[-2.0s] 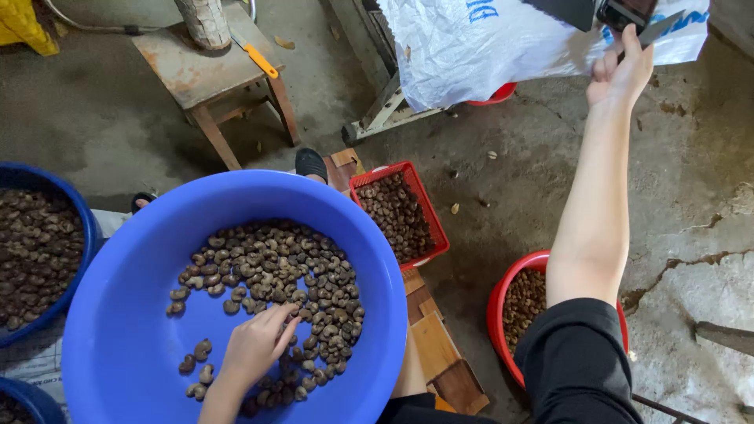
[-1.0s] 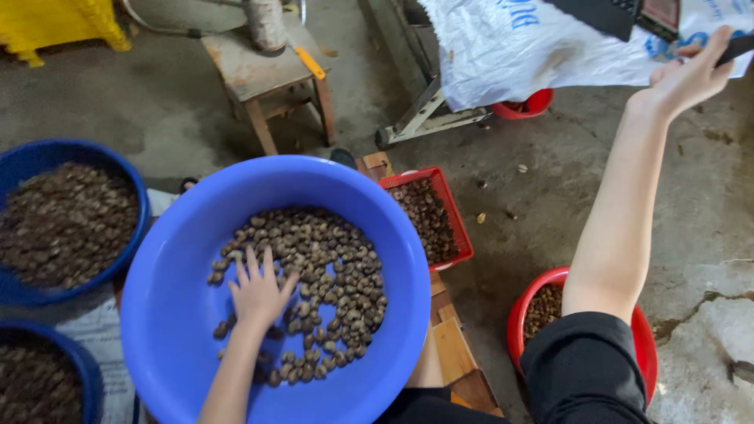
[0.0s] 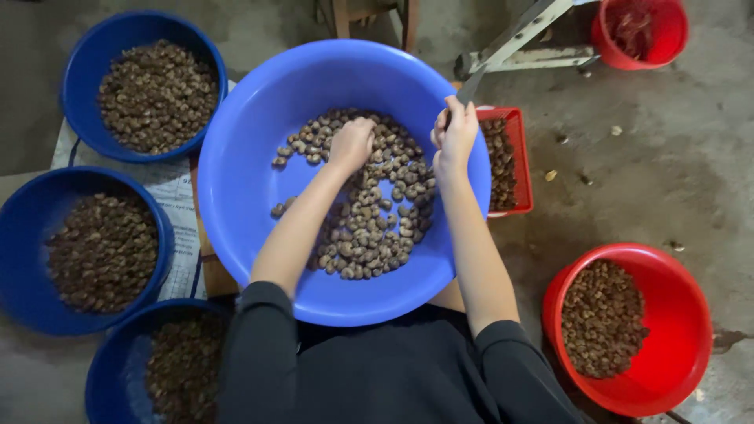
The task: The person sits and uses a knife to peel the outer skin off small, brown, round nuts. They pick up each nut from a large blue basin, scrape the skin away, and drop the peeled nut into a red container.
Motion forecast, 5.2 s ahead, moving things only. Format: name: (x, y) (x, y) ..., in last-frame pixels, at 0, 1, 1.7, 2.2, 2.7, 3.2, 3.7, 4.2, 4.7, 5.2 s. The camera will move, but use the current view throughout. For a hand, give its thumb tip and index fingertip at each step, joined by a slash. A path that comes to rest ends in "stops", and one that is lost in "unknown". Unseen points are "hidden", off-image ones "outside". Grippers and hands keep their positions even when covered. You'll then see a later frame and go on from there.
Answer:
dark-bladed knife: (467, 92) (394, 111) (359, 145) (363, 147) (387, 127) (404, 124) (382, 131) (381, 138) (412, 124) (650, 148)
small brown nut: hidden (376, 135) (338, 137) (340, 134) (368, 154) (376, 145) (349, 138) (343, 137) hidden hidden
left hand: (373, 132)/(374, 128) (378, 143)/(373, 131) (342, 145)/(337, 131) (342, 144)/(335, 128) (365, 159)/(364, 142) (363, 164)/(366, 144) (350, 151)/(345, 138) (337, 148)/(334, 137) (371, 168)/(362, 150) (383, 208)/(381, 197)
right hand: (450, 95)/(451, 105) (381, 125)/(384, 123) (373, 158)/(368, 147) (372, 157)/(368, 149) (379, 148)/(379, 139) (383, 141)/(393, 134) (387, 142)/(380, 143) (384, 153)/(380, 145) (388, 147)/(397, 140) (643, 142)/(638, 143)

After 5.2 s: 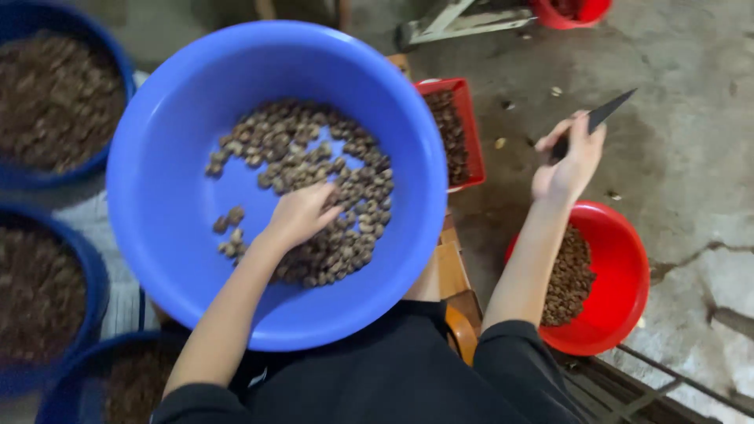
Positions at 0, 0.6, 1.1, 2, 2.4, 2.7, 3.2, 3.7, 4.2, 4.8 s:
dark-bladed knife: (593, 120) hidden hidden hidden hidden outside (409, 46) (352, 100) (361, 105) (344, 104)
left hand: (338, 208)/(333, 196) (327, 204)/(324, 200) (331, 207)/(326, 204) (324, 216)/(318, 210) (324, 216)/(317, 211) (316, 207)/(308, 174) (370, 258)/(379, 241) (345, 266)/(339, 268) (285, 163)/(287, 145) (306, 165)/(314, 154)
right hand: (586, 115)/(581, 115) outside outside outside outside outside (396, 68)/(387, 72) (340, 108)/(345, 124) (348, 111)/(351, 120) (333, 120)/(344, 128)

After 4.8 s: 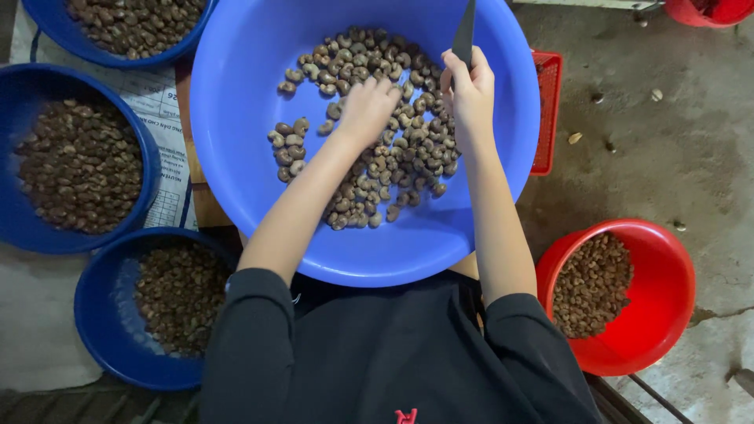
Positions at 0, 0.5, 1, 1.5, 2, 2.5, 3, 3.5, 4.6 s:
dark-bladed knife: (463, 38) (417, 58) (402, 77) (382, 87) (390, 79) (422, 68) (400, 74) (419, 68) (413, 75)
small brown nut: hidden (386, 80) (382, 86) (360, 74) (370, 74) (393, 90) (373, 77) (383, 87) (376, 74)
left hand: (382, 105)/(393, 95) (384, 82)/(385, 66) (374, 91)/(375, 75) (358, 81)/(357, 62) (367, 84)/(366, 59) (379, 93)/(393, 81) (364, 83)/(374, 68) (375, 90)/(386, 77) (375, 91)/(365, 69)
right hand: (444, 54)/(453, 66) (416, 75)/(408, 77) (396, 90)/(397, 84) (394, 106)/(393, 97) (400, 98)/(397, 92) (401, 93)/(403, 80) (410, 91)/(402, 79) (415, 82)/(407, 64) (415, 93)/(410, 78)

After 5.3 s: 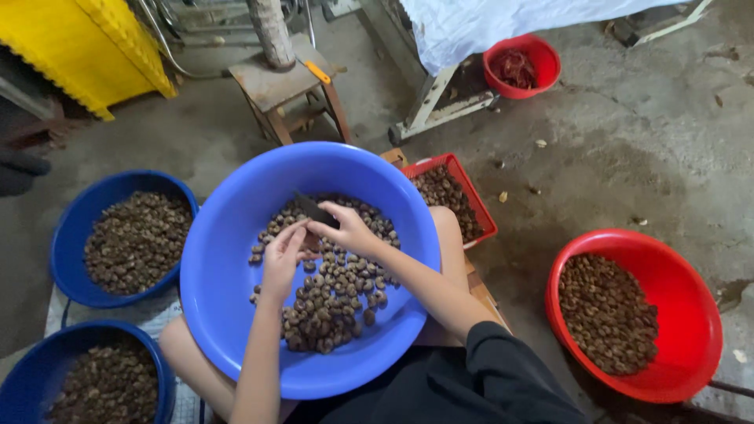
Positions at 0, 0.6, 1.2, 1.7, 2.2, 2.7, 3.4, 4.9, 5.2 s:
dark-bladed knife: (316, 212) (309, 223) (312, 215) (473, 174) (393, 161) (347, 181) (325, 199) (315, 209) (316, 209)
large periwinkle-blue basin: (310, 270) (310, 270) (310, 270) (306, 251) (306, 260) stops
small brown nut: (311, 227) (294, 222) (307, 233) hidden hidden hidden hidden hidden hidden
small brown nut: hidden hidden hidden hidden hidden hidden (313, 217) (311, 232) (313, 230)
left hand: (302, 230)/(309, 222) (295, 232)/(285, 220) (308, 237)/(300, 224) (395, 373)/(375, 346) (357, 329)/(334, 339) (295, 234)/(296, 222) (319, 221)/(309, 212) (316, 238)/(306, 227) (310, 233)/(309, 224)
right hand: (308, 223)/(310, 212) (325, 236)/(318, 225) (310, 228)/(308, 223) (449, 173)/(466, 174) (384, 170)/(389, 166) (344, 190)/(351, 186) (317, 211)/(322, 200) (311, 224)/(311, 223) (311, 223)/(313, 213)

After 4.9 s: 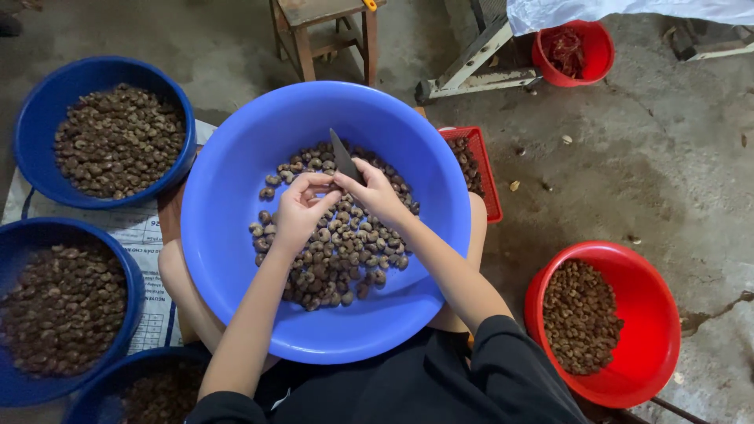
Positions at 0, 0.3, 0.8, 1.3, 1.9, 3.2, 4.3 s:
dark-bladed knife: (344, 160) (345, 161) (338, 163) (327, 167) (343, 157) (341, 163) hidden
small brown nut: (335, 185) (335, 182) (323, 169) (304, 168) (326, 178) (329, 180) hidden
left hand: (339, 194)/(330, 178) (332, 185)/(331, 174) (326, 179)/(317, 164) (308, 173)/(300, 160) (326, 184)/(320, 170) (329, 189)/(324, 174) (346, 241)/(352, 234)
right hand: (337, 175)/(336, 175) (337, 175)/(341, 163) (342, 171)/(338, 168) (344, 181)/(341, 175) (344, 172)/(341, 165) (343, 174)/(348, 175) (469, 133)/(398, 109)

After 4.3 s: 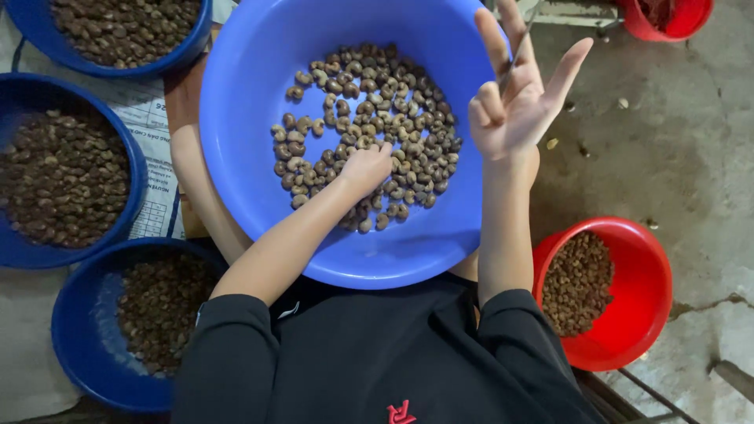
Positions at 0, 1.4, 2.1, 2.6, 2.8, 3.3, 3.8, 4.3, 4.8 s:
dark-bladed knife: hidden (392, 75) (444, 58) (428, 73) (421, 76) (392, 77) (395, 79) (411, 66) (398, 74)
small brown nut: hidden (372, 70) (414, 75) (395, 86) (387, 80) (373, 70) (373, 74) (390, 89) (379, 74)
left hand: (373, 165)/(380, 159) (373, 81)/(367, 74) (328, 54)/(385, 50) (394, 102)/(397, 73) (387, 92)/(385, 72) (371, 83)/(357, 62) (369, 85)/(346, 75) (393, 103)/(385, 86) (379, 84)/(386, 96)
right hand: (588, 54)/(506, 1) (401, 97)/(411, 102) (425, 76)/(426, 65) (403, 91)/(417, 77) (410, 88)/(415, 80) (413, 89)/(409, 88) (412, 95)/(409, 84) (398, 94)/(398, 92) (413, 94)/(408, 85)

